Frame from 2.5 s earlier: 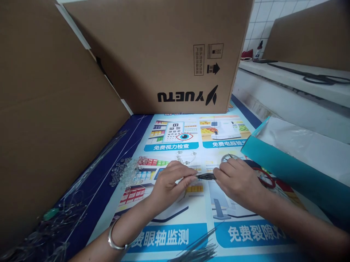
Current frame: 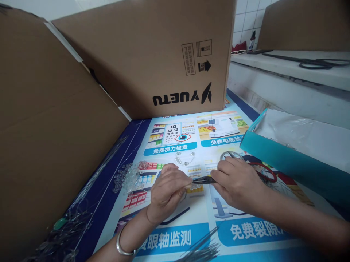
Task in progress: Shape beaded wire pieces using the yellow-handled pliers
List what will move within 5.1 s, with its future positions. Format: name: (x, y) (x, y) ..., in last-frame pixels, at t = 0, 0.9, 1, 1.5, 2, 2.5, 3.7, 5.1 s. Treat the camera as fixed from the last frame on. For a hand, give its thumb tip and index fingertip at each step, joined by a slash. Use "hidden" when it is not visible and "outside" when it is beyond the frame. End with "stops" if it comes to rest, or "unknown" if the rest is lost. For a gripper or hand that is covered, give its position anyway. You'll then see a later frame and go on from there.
beaded wire piece: (191, 186) (192, 186) (192, 186) (192, 187) (191, 186) (189, 188) (193, 194) (182, 189)
left hand: (187, 186)/(192, 184) (186, 185)/(192, 184) (186, 186)/(192, 184) (185, 186)/(192, 184) (186, 186)/(193, 184) (185, 181)/(189, 178) (188, 180)/(192, 179) (181, 163)/(184, 169)
right hand: (215, 180)/(218, 181) (215, 182)/(217, 181) (215, 182)/(217, 181) (215, 183)/(217, 182) (214, 182)/(217, 181) (215, 180)/(215, 178) (207, 189)/(209, 190) (204, 184)/(207, 187)

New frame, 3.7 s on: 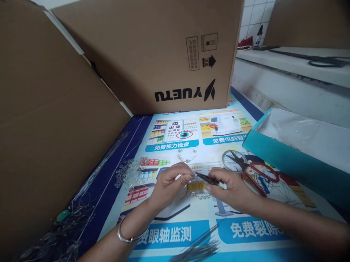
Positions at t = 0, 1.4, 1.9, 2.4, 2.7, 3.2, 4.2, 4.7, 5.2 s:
yellow-handled pliers: (210, 180) (210, 175) (211, 175) (211, 173) (208, 180) (191, 185) (193, 181) (200, 183) (209, 167)
beaded wire piece: (195, 191) (184, 186) (188, 185) (172, 182) (167, 179) (164, 175) (165, 176) (168, 176) (174, 192)
left hand: (190, 177)/(194, 177) (183, 161)/(186, 166) (183, 160)/(188, 166) (170, 152)/(178, 159) (156, 145)/(165, 150) (151, 144)/(162, 149) (155, 146)/(165, 150) (158, 146)/(167, 151) (181, 163)/(186, 171)
right hand: (208, 187)/(210, 189) (206, 182)/(208, 186) (205, 185)/(209, 180) (208, 180)/(209, 175) (208, 185)/(211, 179) (190, 190)/(196, 182) (197, 184)/(201, 181) (203, 185)/(210, 184) (220, 168)/(219, 170)

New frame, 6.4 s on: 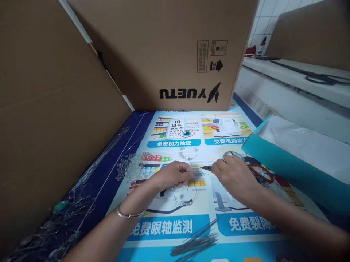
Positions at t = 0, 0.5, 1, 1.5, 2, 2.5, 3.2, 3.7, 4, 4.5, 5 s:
yellow-handled pliers: (210, 168) (206, 165) (207, 165) (210, 165) (212, 167) (211, 164) (210, 164) (210, 166) (212, 163) (209, 170) (207, 175)
beaded wire piece: (185, 195) (185, 194) (183, 193) (186, 188) (189, 179) (193, 180) (186, 185) (186, 185) (188, 187) (188, 188) (188, 190)
left hand: (194, 175)/(191, 179) (191, 174)/(190, 178) (193, 173)/(190, 174) (190, 167)/(189, 173) (189, 159)/(188, 165) (191, 160)/(191, 165) (189, 161)/(186, 166) (189, 160)/(186, 167) (190, 160)/(188, 168) (189, 158)/(189, 167) (191, 161)/(191, 170)
right hand: (220, 170)/(219, 171) (218, 168)/(215, 169) (218, 167)/(215, 168) (214, 167)/(217, 166) (212, 169)/(217, 173) (211, 167)/(216, 172) (212, 169)/(217, 168) (210, 170)/(215, 169) (213, 169)/(216, 165) (211, 175)/(215, 172) (210, 179)/(212, 174)

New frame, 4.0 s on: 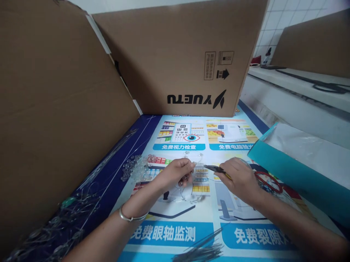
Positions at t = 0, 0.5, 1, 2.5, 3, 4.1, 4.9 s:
yellow-handled pliers: (217, 169) (213, 176) (211, 181) (214, 174) (212, 176) (216, 173) (215, 170)
beaded wire piece: (191, 191) (192, 193) (191, 195) (196, 197) (196, 198) (195, 198) (197, 187)
left hand: (195, 164)/(192, 173) (194, 162)/(193, 172) (196, 165)/(195, 175) (199, 167)/(200, 177) (198, 166)/(199, 174) (203, 179)/(203, 181) (197, 165)/(200, 169)
right hand: (218, 175)/(221, 171) (216, 180)/(219, 178) (214, 185)/(216, 180) (217, 180)/(221, 177) (217, 180)/(222, 180) (219, 177)/(224, 176) (217, 175)/(218, 171)

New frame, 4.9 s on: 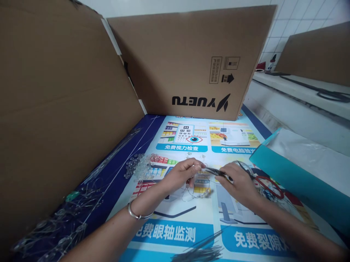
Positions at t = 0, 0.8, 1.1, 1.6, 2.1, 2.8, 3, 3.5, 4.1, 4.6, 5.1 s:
yellow-handled pliers: (218, 172) (214, 179) (214, 180) (214, 182) (214, 183) (213, 182) (213, 183) (213, 183) (214, 181) (219, 178) (217, 182)
beaded wire piece: (199, 188) (201, 191) (203, 194) (202, 198) (202, 196) (203, 198) (203, 199) (203, 199) (203, 196) stops
left hand: (201, 166)/(203, 170) (201, 166)/(201, 172) (204, 171)/(206, 176) (205, 175)/(205, 182) (206, 178)/(206, 187) (205, 177)/(206, 182) (204, 178)/(206, 183) (204, 177)/(205, 181) (204, 175)/(206, 178) (203, 173)/(205, 176) (202, 172)/(203, 175)
right hand: (219, 177)/(220, 173) (216, 184)/(216, 179) (215, 185)/(215, 180) (215, 188)/(213, 181) (216, 188)/(216, 183) (216, 187)/(217, 182) (216, 188)/(217, 183) (216, 188)/(218, 182) (218, 186)/(221, 183) (222, 181)/(223, 178) (220, 186)/(221, 182)

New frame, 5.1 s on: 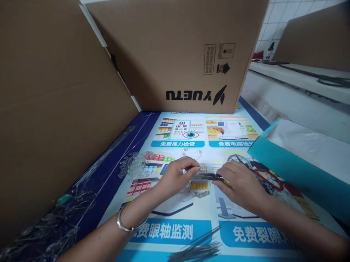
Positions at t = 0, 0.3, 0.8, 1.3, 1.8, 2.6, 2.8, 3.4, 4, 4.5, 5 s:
yellow-handled pliers: (214, 177) (214, 178) (213, 178) (213, 178) (212, 177) (211, 179) (212, 179) (212, 182) (214, 182) (223, 180) (222, 176)
beaded wire piece: (200, 190) (201, 192) (201, 192) (201, 191) (201, 191) (201, 195) (201, 195) (202, 197) (201, 198) (200, 202) (200, 201)
left hand: (198, 168)/(200, 171) (199, 170)/(202, 173) (200, 169)/(201, 173) (200, 169)/(201, 172) (200, 169)/(201, 172) (201, 172)/(203, 174) (204, 172)/(204, 175) (197, 178)/(200, 175) (197, 178)/(197, 180) (198, 180)/(197, 186) (199, 181)/(198, 182)
right hand: (217, 181)/(219, 177) (216, 182)/(219, 179) (214, 182)/(218, 180) (214, 182)/(217, 179) (215, 182)/(217, 178) (215, 184)/(215, 181) (215, 184)/(215, 181) (214, 186)/(218, 187) (216, 186)/(219, 184) (225, 183)/(230, 181) (225, 180)/(230, 180)

